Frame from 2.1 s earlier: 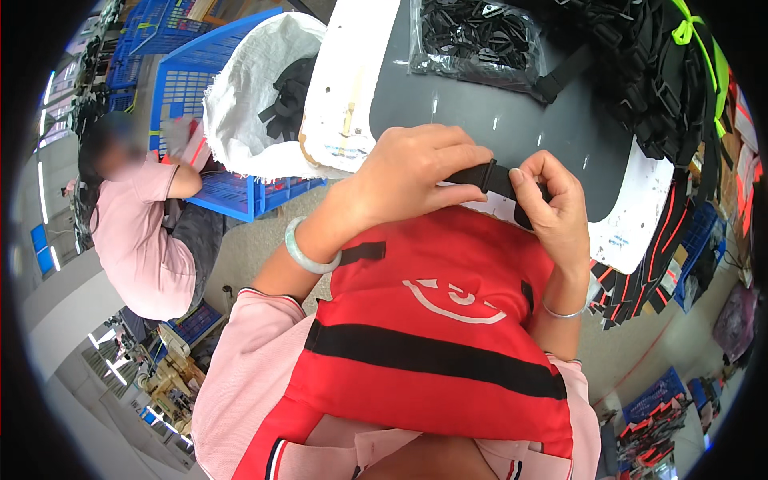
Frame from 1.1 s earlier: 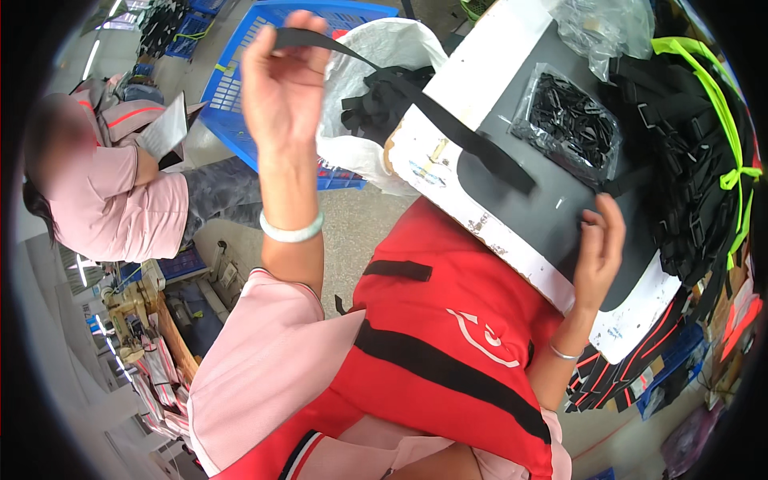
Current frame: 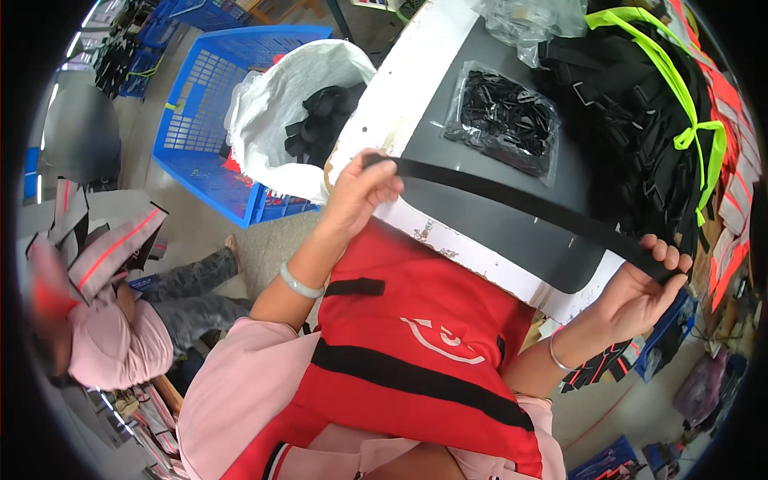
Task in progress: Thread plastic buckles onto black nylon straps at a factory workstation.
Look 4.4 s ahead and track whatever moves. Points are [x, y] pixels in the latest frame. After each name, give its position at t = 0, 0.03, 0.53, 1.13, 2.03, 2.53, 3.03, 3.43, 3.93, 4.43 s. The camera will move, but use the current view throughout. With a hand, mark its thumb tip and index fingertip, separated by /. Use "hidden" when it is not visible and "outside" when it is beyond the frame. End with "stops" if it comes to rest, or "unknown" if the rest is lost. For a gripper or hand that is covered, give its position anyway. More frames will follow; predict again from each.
black nylon strap with slider: [522, 200] [522, 198] [493, 226] [487, 219] [478, 237] [479, 245] [481, 251] [484, 264] [483, 278] [490, 301]
small black plastic buckle: hidden hidden hidden hidden [507, 180] [511, 203] [508, 211] [510, 217] [515, 218] hidden
left hand: [394, 168]/[396, 159] [384, 158]/[386, 147] [513, 132]/[509, 121] [507, 124]/[500, 109] [501, 177]/[503, 168] [506, 208]/[510, 193] [498, 221]/[504, 202] [505, 219]/[509, 213] [514, 198]/[512, 202] [510, 214]/[524, 207]
right hand: [679, 277]/[675, 262] [685, 281]/[684, 263] [580, 229]/[553, 221] [537, 212]/[543, 211] [523, 200]/[527, 200] [522, 218]/[524, 221] [516, 221]/[516, 222] [523, 216]/[527, 216] [520, 230]/[518, 231] [537, 221]/[520, 225]

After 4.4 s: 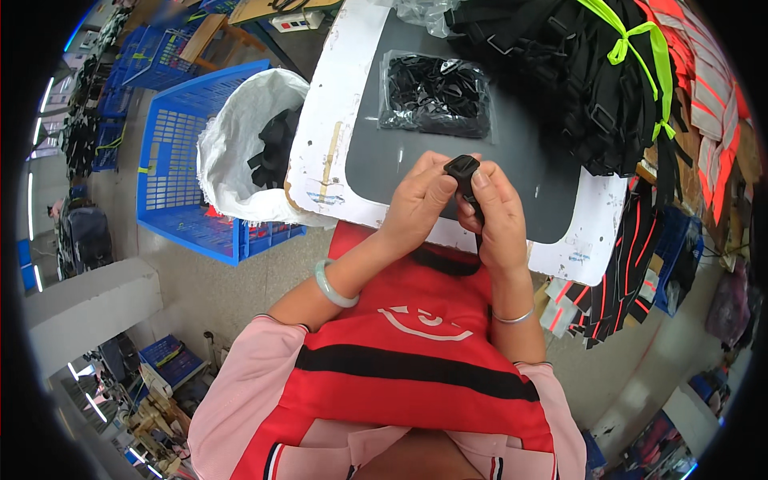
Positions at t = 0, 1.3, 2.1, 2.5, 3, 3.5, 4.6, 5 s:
black nylon strap with slider: [446, 262] [468, 204] [454, 234] [340, 171] [243, 154] [258, 111] stops
black nylon strap with slider: hidden hidden hidden hidden hidden [522, 105] [446, 155] [437, 197]
left hand: [448, 174]/[469, 167] [461, 218]/[463, 193] [444, 203]/[444, 206] [170, 144]/[185, 127] [195, 143]/[200, 141] [457, 116]/[454, 104] [270, 145]/[276, 139] [404, 93]/[397, 86]
right hand: [483, 175]/[468, 184] [487, 193]/[490, 206] [448, 193]/[462, 190] [458, 200]/[467, 176] [533, 79]/[541, 65] [499, 153]/[502, 128] [633, 176]/[621, 165] [538, 172]/[522, 178]

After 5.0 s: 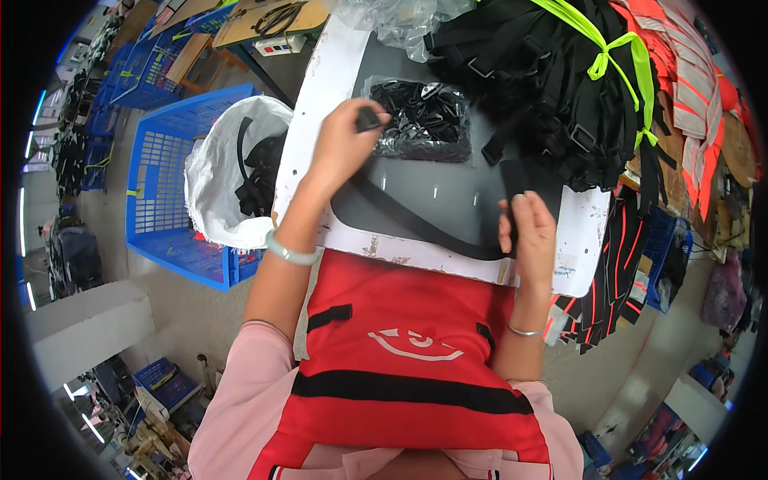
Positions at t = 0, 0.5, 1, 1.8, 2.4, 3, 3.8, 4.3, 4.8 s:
black nylon strap with slider: [420, 226] [410, 223] [410, 273] [408, 297] [409, 294] [409, 294] [411, 296] [424, 293] [430, 297]
small black plastic buckle: hidden hidden hidden [434, 209] [443, 220] [444, 227] hidden hidden hidden
left hand: [385, 122]/[378, 114] [398, 133]/[395, 118] [421, 179]/[431, 178] [423, 218]/[436, 192] [435, 230]/[444, 201] [438, 240]/[448, 214] [441, 223]/[441, 223] [417, 193]/[442, 191] [437, 220]/[449, 171]
right hand: [519, 196]/[504, 203] [470, 204]/[471, 202] [435, 200]/[442, 174] [458, 216]/[464, 216] [457, 227]/[461, 227] [452, 234]/[457, 235] [456, 229]/[462, 223] [437, 234]/[428, 227] [456, 232]/[452, 238]

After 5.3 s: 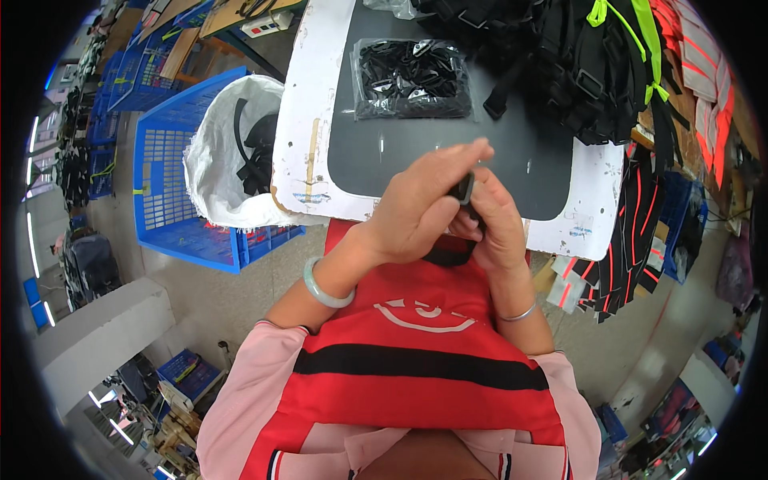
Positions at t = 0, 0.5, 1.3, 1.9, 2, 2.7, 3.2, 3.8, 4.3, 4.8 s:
black nylon strap with slider: [446, 253] [454, 247] [455, 192] [446, 205] [450, 202] [181, 162] hidden hidden hidden hidden
black nylon strap with slider: [504, 91] [504, 91] [504, 91] [504, 91] [504, 91] [504, 91] [496, 100] [431, 164] [435, 188] [434, 195]
left hand: [462, 205]/[486, 156] [452, 204]/[457, 174] [436, 203]/[441, 176] [445, 201]/[438, 185] [439, 194]/[434, 201] [103, 199]/[110, 177] [463, 177]/[460, 149] [261, 131]/[268, 130] [430, 94]/[415, 81] [446, 143]/[445, 133]
right hand: [470, 184]/[459, 187] [486, 185]/[466, 178] [469, 189]/[477, 199] [440, 207]/[457, 180] [436, 205]/[456, 178] [520, 104]/[507, 93] [480, 162]/[478, 142] [636, 175]/[626, 167] [509, 173]/[492, 181] [475, 150]/[479, 135]

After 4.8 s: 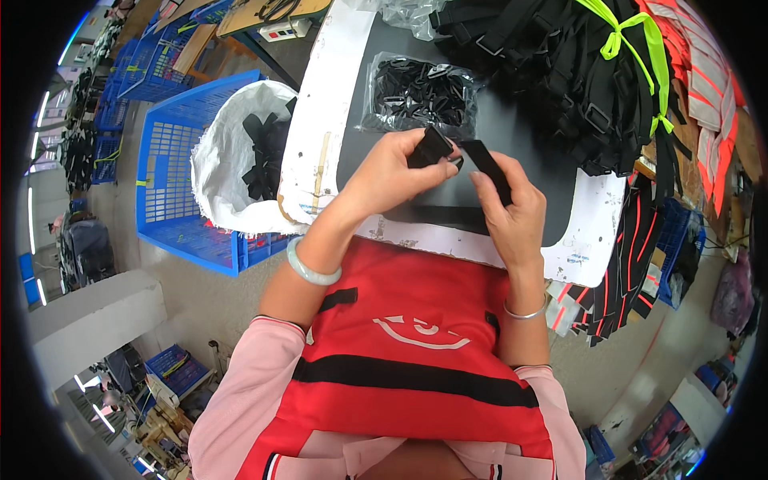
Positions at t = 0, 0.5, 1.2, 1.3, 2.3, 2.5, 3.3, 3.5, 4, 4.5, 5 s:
black nylon strap with slider: [438, 217] [437, 275] [441, 267] [438, 269] [438, 275] [440, 272] [443, 276] [446, 275] [451, 281] [444, 278] [444, 278]
small black plastic buckle: [457, 160] [444, 169] [452, 194] [452, 194] [457, 200] [459, 201] hidden hidden hidden hidden hidden
left hand: [454, 168]/[453, 158] [436, 171]/[440, 161] [449, 200]/[448, 185] [448, 202]/[447, 186] [449, 196]/[452, 191] [449, 198]/[447, 197] [424, 152]/[457, 176] [428, 156]/[467, 183] [416, 152]/[459, 158] [442, 182]/[469, 183] [458, 195]/[469, 186]
right hand: [481, 176]/[486, 162] [463, 183]/[460, 179] [462, 211]/[467, 213] [459, 213]/[464, 214] [459, 207]/[466, 208] [453, 206]/[463, 194] [471, 195]/[464, 197] [477, 192]/[471, 197] [488, 205]/[482, 210] [474, 208]/[465, 214] [493, 198]/[474, 191]

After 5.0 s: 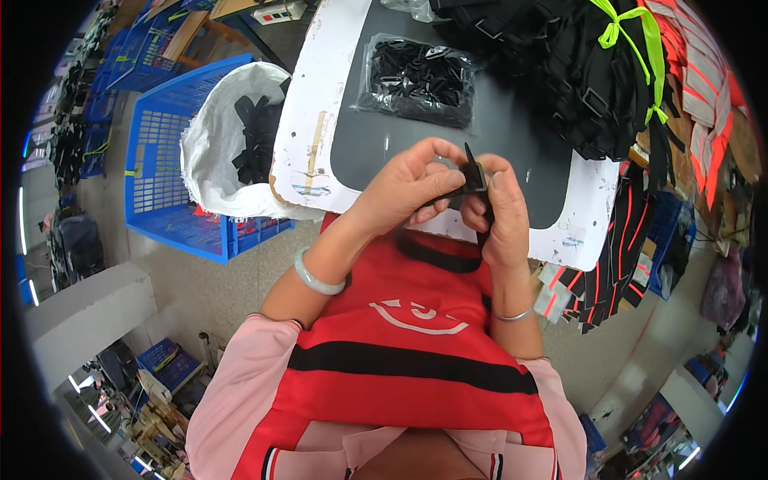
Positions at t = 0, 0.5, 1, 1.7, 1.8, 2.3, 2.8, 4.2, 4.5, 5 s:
black nylon strap with slider: [442, 258] [487, 187] [465, 193] [455, 194] [454, 192] [251, 146] hidden hidden hidden hidden
black nylon strap with slider: hidden hidden hidden hidden hidden hidden [508, 86] [428, 192] [419, 194] [420, 201]
left hand: [458, 172]/[468, 164] [448, 207]/[451, 174] [456, 212]/[457, 179] [445, 154]/[441, 172] [449, 164]/[449, 183] [107, 156]/[119, 142] [326, 117]/[330, 113] [421, 102]/[415, 83] [437, 96]/[429, 91] [445, 130]/[436, 124]
right hand: [493, 175]/[474, 168] [582, 193]/[577, 178] [484, 188]/[492, 198] [455, 185]/[468, 157] [443, 194]/[456, 159] [496, 125]/[497, 102] [498, 125]/[485, 111] [488, 175]/[487, 187] [473, 159]/[480, 169] [461, 153]/[475, 164]

